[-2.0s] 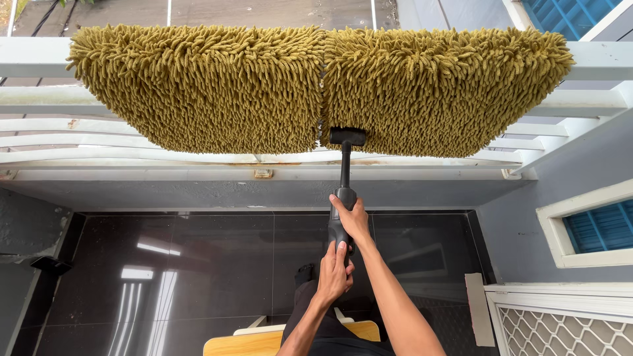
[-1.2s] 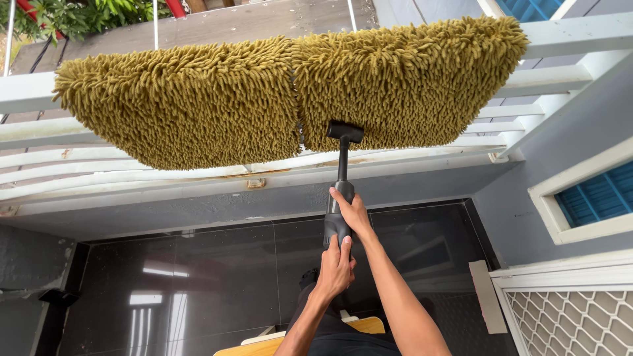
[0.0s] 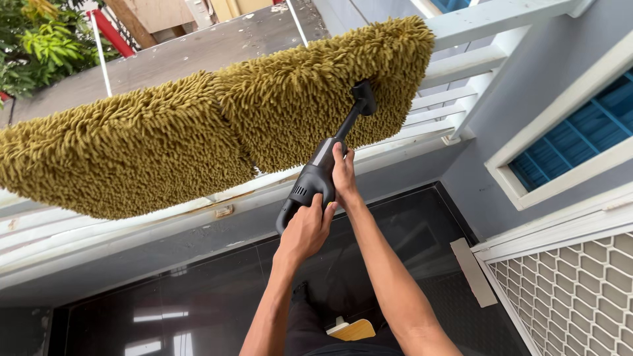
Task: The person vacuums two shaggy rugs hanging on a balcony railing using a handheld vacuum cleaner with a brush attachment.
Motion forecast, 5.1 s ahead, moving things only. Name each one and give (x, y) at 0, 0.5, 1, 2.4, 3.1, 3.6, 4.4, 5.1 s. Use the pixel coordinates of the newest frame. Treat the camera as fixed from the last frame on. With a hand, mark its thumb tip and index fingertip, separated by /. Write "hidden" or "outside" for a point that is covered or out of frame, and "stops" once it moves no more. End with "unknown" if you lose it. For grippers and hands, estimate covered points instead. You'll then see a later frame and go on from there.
black handheld vacuum cleaner: (324, 162) (278, 205) (351, 187) (268, 219) (266, 217) (312, 210) (347, 154) (254, 206)
left hand: (333, 205)/(321, 207) (292, 252)/(283, 251) (361, 225)/(351, 230) (273, 257)/(273, 263) (274, 259)/(282, 267) (316, 253)/(314, 263) (360, 188)/(345, 192) (265, 244)/(255, 252)
right hand: (339, 144)/(336, 147) (287, 191)/(288, 191) (368, 167)/(365, 170) (272, 194)/(282, 194) (261, 192)/(277, 186) (309, 199)/(335, 183) (352, 144)/(356, 138) (248, 200)/(261, 188)

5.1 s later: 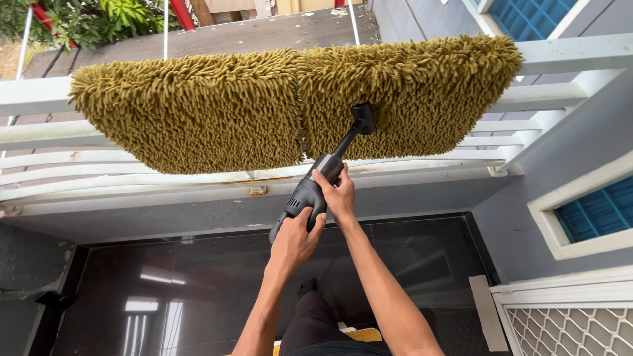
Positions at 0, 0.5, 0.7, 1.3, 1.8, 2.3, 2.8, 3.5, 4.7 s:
black handheld vacuum cleaner: (318, 179) (315, 203) (360, 203) (421, 157) (365, 165) (298, 189) (329, 208) (413, 176) (307, 212)
left hand: (325, 215)/(311, 222) (327, 246)/(317, 249) (369, 245)/(355, 247) (429, 190)/(412, 191) (372, 201)/(357, 203) (305, 227)/(292, 229) (337, 245)/(325, 244) (422, 205)/(406, 207) (319, 249)/(309, 250)
right hand: (315, 172)/(325, 165) (313, 201)/(319, 186) (361, 200)/(365, 191) (428, 151)/(427, 147) (371, 160)/(372, 155) (300, 183)/(303, 179) (331, 203)/(334, 198) (416, 170)/(416, 169) (307, 205)/(310, 199)

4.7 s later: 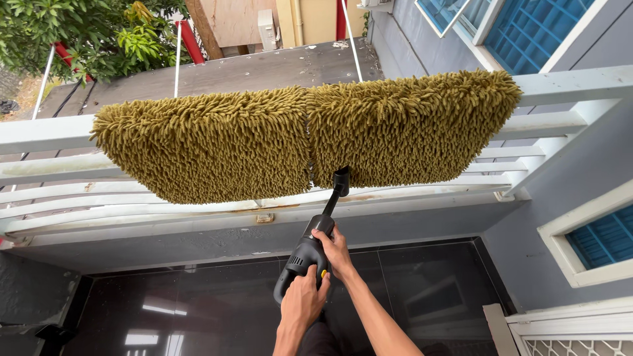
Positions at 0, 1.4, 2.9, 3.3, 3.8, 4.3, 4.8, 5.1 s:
black handheld vacuum cleaner: (315, 237) (385, 207) (424, 227) (420, 211) (387, 216) (331, 234) (341, 253) (403, 232)
left hand: (327, 275)/(317, 276) (393, 238)/(380, 239) (434, 257)/(421, 257) (433, 237)/(420, 238) (399, 246)/(388, 245) (345, 266)/(334, 264) (356, 284)/(345, 290) (414, 269)/(399, 265)
right hand: (315, 231)/(317, 224) (387, 200)/(390, 195) (428, 221)/(431, 217) (423, 210)/(422, 206) (388, 217)/(387, 211) (331, 237)/(331, 231) (339, 253)/(344, 244) (406, 232)/(409, 220)

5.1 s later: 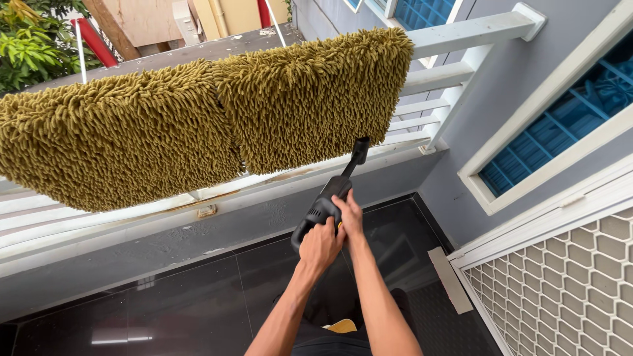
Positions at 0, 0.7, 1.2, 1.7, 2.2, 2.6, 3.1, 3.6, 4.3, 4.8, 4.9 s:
black handheld vacuum cleaner: (332, 197) (261, 197) (282, 196) (342, 153) (307, 162) (252, 188) (253, 183) (256, 212) (252, 212) (263, 204) (267, 204)
left hand: (343, 227)/(331, 227) (277, 230)/(267, 232) (290, 230)/(281, 229) (351, 177)/(338, 180) (312, 191)/(303, 187) (260, 226)/(250, 222) (251, 225)/(258, 221) (252, 246)/(266, 247) (250, 246)/(265, 249) (251, 249)/(267, 252) (253, 251)/(269, 254)
right hand: (336, 197)/(339, 186) (265, 200)/(265, 191) (292, 186)/(302, 173) (360, 143)/(361, 137) (319, 151)/(327, 144) (260, 179)/(271, 168) (257, 173)/(271, 152) (254, 207)/(266, 184) (249, 206)/(264, 185) (277, 170)/(270, 181) (273, 170)/(270, 175)

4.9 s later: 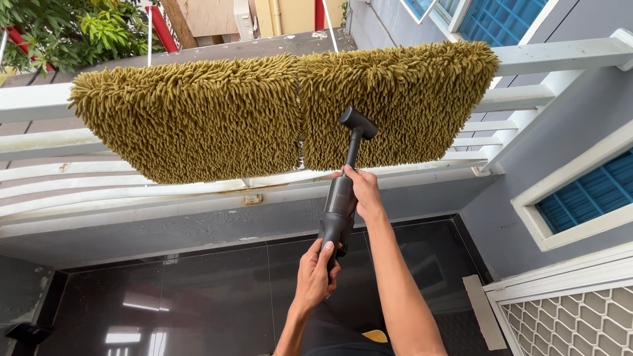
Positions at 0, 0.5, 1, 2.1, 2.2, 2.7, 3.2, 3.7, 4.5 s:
black handheld vacuum cleaner: (340, 198) (328, 181) (349, 184) (335, 202) (330, 210) (330, 197) (348, 191) (353, 208) (371, 208)
left hand: (329, 241)/(341, 246) (326, 226)/(337, 233) (347, 229)/(356, 236) (335, 235)/(343, 246) (329, 243)/(338, 253) (330, 233)/(339, 245) (348, 234)/(355, 241) (354, 231)/(358, 243) (373, 229)/(378, 242)
right hand: (346, 166)/(341, 171) (319, 178)/(342, 155) (341, 181)/(369, 159) (329, 203)/(346, 183) (326, 213)/(333, 198) (326, 199)/(343, 180) (346, 198)/(362, 177) (350, 208)/(353, 202) (366, 205)/(372, 198)

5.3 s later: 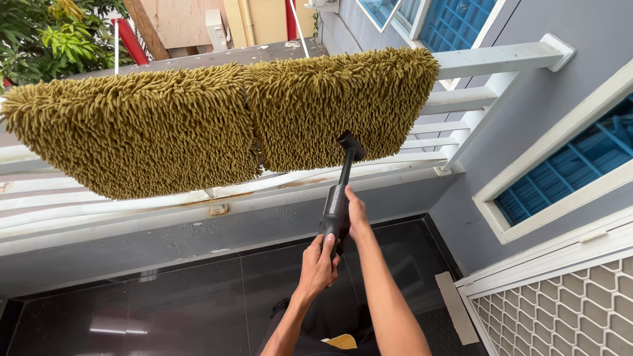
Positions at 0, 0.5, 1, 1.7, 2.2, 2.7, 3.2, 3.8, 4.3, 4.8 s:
black handheld vacuum cleaner: (335, 205) (347, 173) (349, 189) (355, 182) (352, 191) (386, 154) (373, 195) (390, 174) (399, 170) (390, 170)
left hand: (331, 234)/(339, 243) (348, 207)/(352, 216) (354, 221)/(357, 230) (361, 218)/(358, 224) (359, 222)/(358, 229) (395, 195)/(392, 201) (386, 222)/(383, 231) (398, 200)/(395, 207) (406, 198)/(402, 203) (399, 195)/(396, 202)
right hand: (349, 185)/(337, 192) (357, 145)/(354, 150) (343, 189)/(356, 176) (351, 181)/(358, 169) (346, 191)/(358, 180) (384, 155)/(393, 141) (367, 196)/(372, 191) (383, 174)/(390, 165) (394, 167)/(397, 163) (385, 168)/(397, 164)

